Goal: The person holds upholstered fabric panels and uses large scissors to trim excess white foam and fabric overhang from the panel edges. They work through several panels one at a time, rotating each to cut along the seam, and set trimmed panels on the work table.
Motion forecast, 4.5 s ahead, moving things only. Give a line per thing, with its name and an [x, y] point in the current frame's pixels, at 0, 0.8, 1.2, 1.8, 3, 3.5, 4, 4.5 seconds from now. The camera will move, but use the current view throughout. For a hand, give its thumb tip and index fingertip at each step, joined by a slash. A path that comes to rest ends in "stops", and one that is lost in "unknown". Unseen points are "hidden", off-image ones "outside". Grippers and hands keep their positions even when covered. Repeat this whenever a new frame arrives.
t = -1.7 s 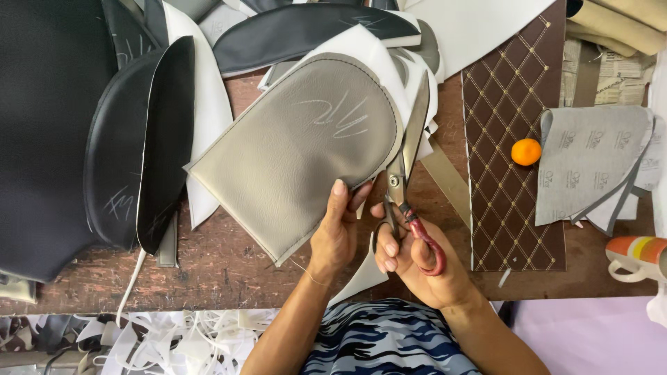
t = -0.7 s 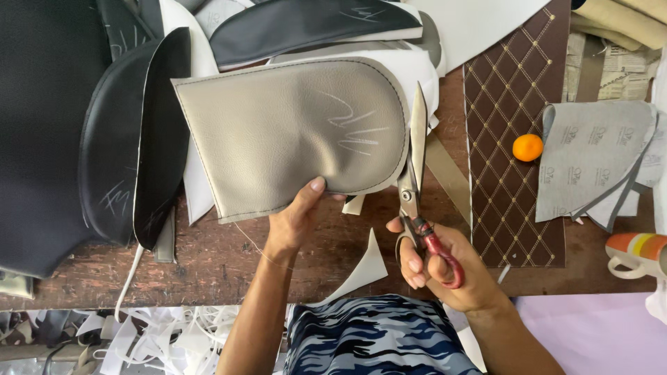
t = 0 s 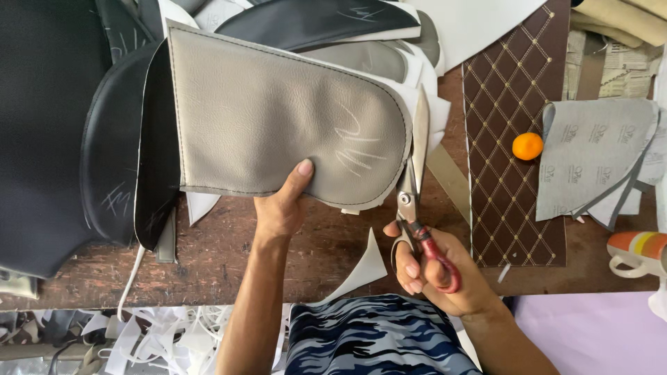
large red-handled scissors: [406, 200] [407, 219] [410, 229] [397, 232] [378, 206] [405, 241] [414, 233] [414, 227]
wide beige upholstered panel: [287, 123] [283, 122] [289, 123] [304, 130] [305, 165] [262, 177] [288, 192] [290, 193]
left hand: [305, 167]/[293, 141] [291, 165]/[285, 125] [291, 165]/[291, 129] [297, 177]/[301, 139] [292, 177]/[298, 147] [250, 178]/[266, 153] [277, 192]/[292, 179] [283, 195]/[294, 181]
right hand: [440, 269]/[388, 232] [456, 285]/[396, 252] [460, 299]/[404, 263] [430, 288]/[388, 264] [386, 255]/[380, 254] [448, 295]/[398, 259] [444, 281]/[409, 252] [457, 280]/[414, 250]

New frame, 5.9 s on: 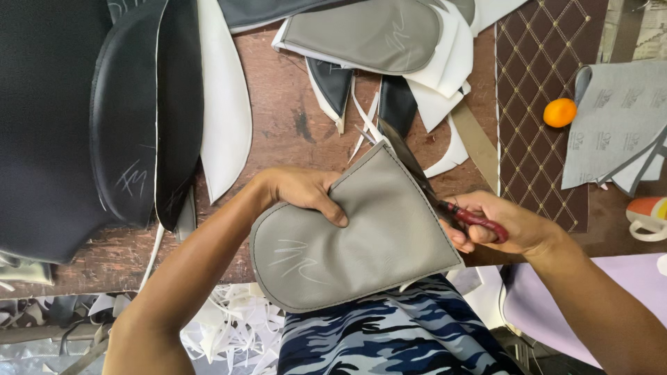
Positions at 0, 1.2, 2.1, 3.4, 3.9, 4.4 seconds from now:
large red-handled scissors: [432, 198] [372, 280] [460, 80] [444, 71] [449, 147] [439, 170]
wide beige upholstered panel: [349, 234] [31, 33] stops
narrow beige upholstered panel: [363, 36] [363, 36] [363, 36] [438, 184] [368, 119] [366, 139]
curved white foam offcut: [452, 154] [344, 250] [314, 291] hidden hidden hidden
triangular white foam scrap: hidden [369, 262] [371, 246] hidden hidden hidden
left hand: [334, 228]/[356, 217] [379, 159]/[380, 132] [311, 319]/[305, 309] [368, 192]/[355, 104] [345, 103]/[335, 63] [344, 121]/[336, 76]
right hand: [470, 241]/[456, 235] [406, 299]/[401, 285] [437, 107]/[443, 103] [461, 162]/[429, 100] [464, 153]/[452, 163] [436, 220]/[430, 197]

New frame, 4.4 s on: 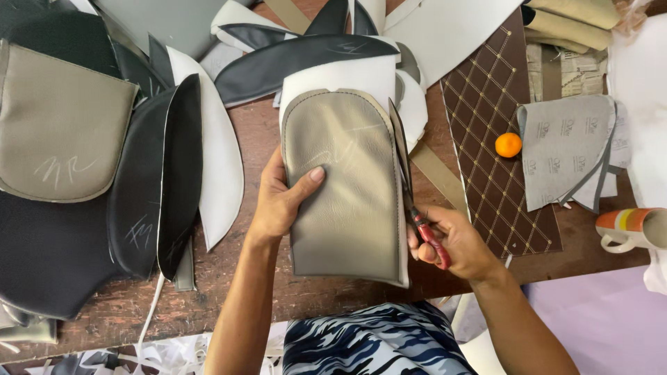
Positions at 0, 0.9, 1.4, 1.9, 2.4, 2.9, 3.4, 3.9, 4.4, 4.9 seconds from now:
large red-handled scissors: [411, 206] [419, 210] [434, 226] [437, 233] [426, 234] [408, 240] [418, 220] [420, 236] [418, 242] [412, 255]
narrow beige upholstered panel: [344, 185] [332, 194] [328, 208] [320, 222] [338, 202] [347, 196] [304, 175] [291, 159] [291, 146] [300, 154]
left hand: [320, 172]/[312, 137] [317, 186]/[324, 153] [321, 199]/[339, 166] [324, 210]/[344, 185] [327, 184]/[329, 152] [338, 220]/[370, 214] [316, 202]/[305, 181] [301, 202]/[294, 173] [298, 192]/[296, 175] [306, 202]/[306, 176]
right hand: [414, 252]/[407, 232] [449, 271]/[412, 233] [451, 270]/[427, 242] [456, 278]/[430, 247] [448, 275]/[426, 252] [433, 293]/[407, 266] [449, 276]/[405, 245] [466, 296]/[417, 265] [457, 301]/[413, 271] [443, 303]/[400, 274]

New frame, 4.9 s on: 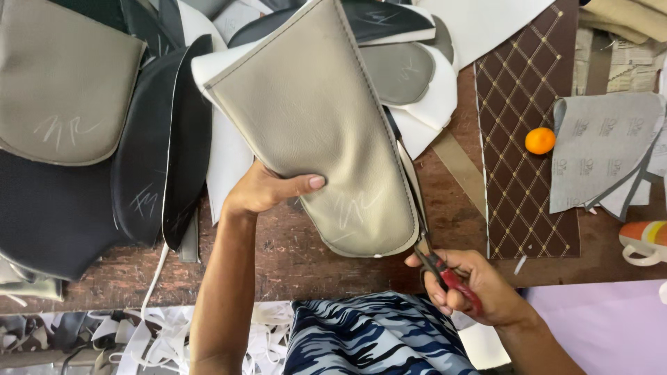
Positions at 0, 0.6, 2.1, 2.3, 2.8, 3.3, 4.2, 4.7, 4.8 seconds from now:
large red-handled scissors: [425, 248] [423, 248] [449, 237] [450, 239] [439, 223] [425, 215] [462, 151] [423, 221] [419, 221]
narrow beige upholstered panel: [316, 130] [334, 156] [341, 198] [344, 202] [347, 223] [344, 234] [376, 176] [262, 81] [266, 85]
left hand: [319, 183]/[320, 155] [327, 201]/[332, 164] [317, 206]/[328, 189] [321, 212]/[333, 198] [330, 227]/[347, 212] [326, 237]/[352, 215] [332, 198]/[363, 173] [256, 109]/[252, 81] [260, 117]/[255, 87]
right hand: [456, 302]/[410, 265] [421, 286]/[405, 263] [478, 280]/[439, 253] [467, 279]/[434, 254] [453, 262]/[428, 250] [434, 248]/[417, 239] [414, 217]/[417, 184] [472, 284]/[410, 241] [465, 283]/[410, 243]

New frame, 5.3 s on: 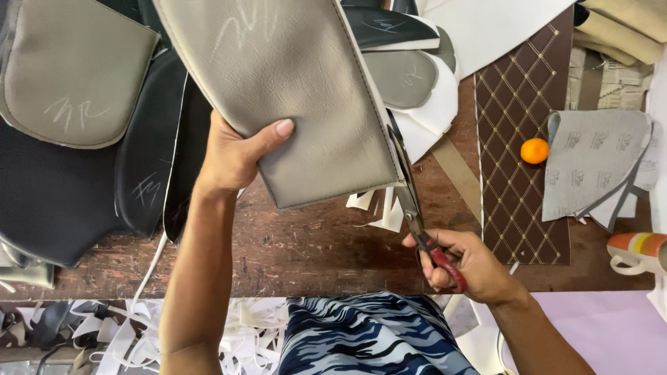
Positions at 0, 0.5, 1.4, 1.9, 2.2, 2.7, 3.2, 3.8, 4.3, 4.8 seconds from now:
large red-handled scissors: [412, 216] [410, 221] [410, 214] [405, 201] [403, 203] [417, 187] [464, 195] [466, 213] [473, 135] [485, 77]
narrow beige upholstered panel: [292, 89] [307, 98] [340, 140] [347, 165] [342, 167] [241, 156] [207, 133] [158, 100] stops
beige panel with wide foam backing: [398, 79] [398, 79] [398, 79] [398, 79] [398, 79] [398, 79] [398, 79] [398, 79] [398, 79] [375, 80]
bunch of white foam trimmings: [390, 211] [390, 211] [390, 211] [390, 211] [390, 211] [390, 211] [390, 211] [387, 187] [370, 246] [367, 222]
left hand: [287, 126]/[281, 95] [304, 146]/[300, 111] [326, 179]/[328, 141] [328, 197]/[335, 157] [324, 200]/[332, 159] [221, 180]/[219, 137] unknown
right hand: [436, 281]/[406, 243] [432, 278]/[397, 240] [425, 260]/[393, 242] [412, 251]/[398, 241] [426, 254]/[401, 241] [429, 247]/[399, 212] [465, 244]/[443, 211] [448, 247]/[448, 227] [443, 158]/[458, 153] [456, 91]/[479, 73]

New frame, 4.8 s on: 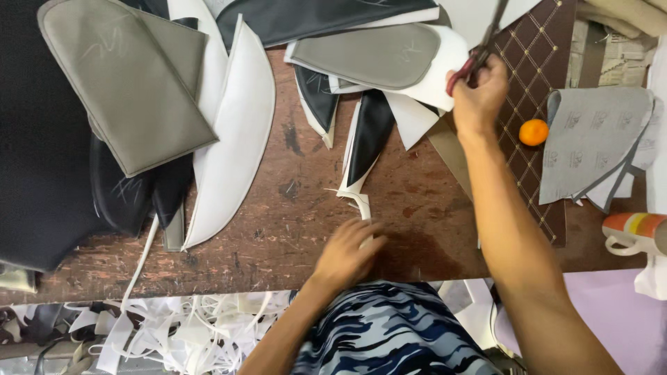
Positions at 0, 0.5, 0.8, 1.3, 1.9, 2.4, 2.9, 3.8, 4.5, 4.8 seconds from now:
large red-handled scissors: [482, 52] [602, 75] [528, 61] [603, 111] [434, 188] [424, 176] [434, 171] [443, 172] [445, 180] [443, 191]
beige panel with wide foam backing: [367, 57] [449, 110] [417, 113] [393, 82] [307, 71] [307, 89] [323, 100] [326, 94] [313, 88] [302, 86]
bunch of white foam trimmings: [361, 208] [259, 266] hidden hidden hidden hidden hidden hidden hidden hidden
left hand: [367, 257]/[378, 242] [324, 275]/[325, 250] [335, 286]/[343, 270] [386, 157]/[380, 122] [378, 112]/[362, 109] [370, 134]/[352, 115] [376, 149]/[361, 127] [371, 162]/[357, 137] [351, 153]/[336, 123] [339, 155]/[323, 122]
right hand: [452, 68]/[476, 49] [557, 131]/[560, 84] [496, 152]/[481, 107] [546, 174]/[545, 133] [463, 253]/[410, 206] [446, 246]/[401, 201] [455, 240]/[410, 192] [469, 242]/[421, 196] [483, 249]/[421, 205] [497, 252]/[427, 220]

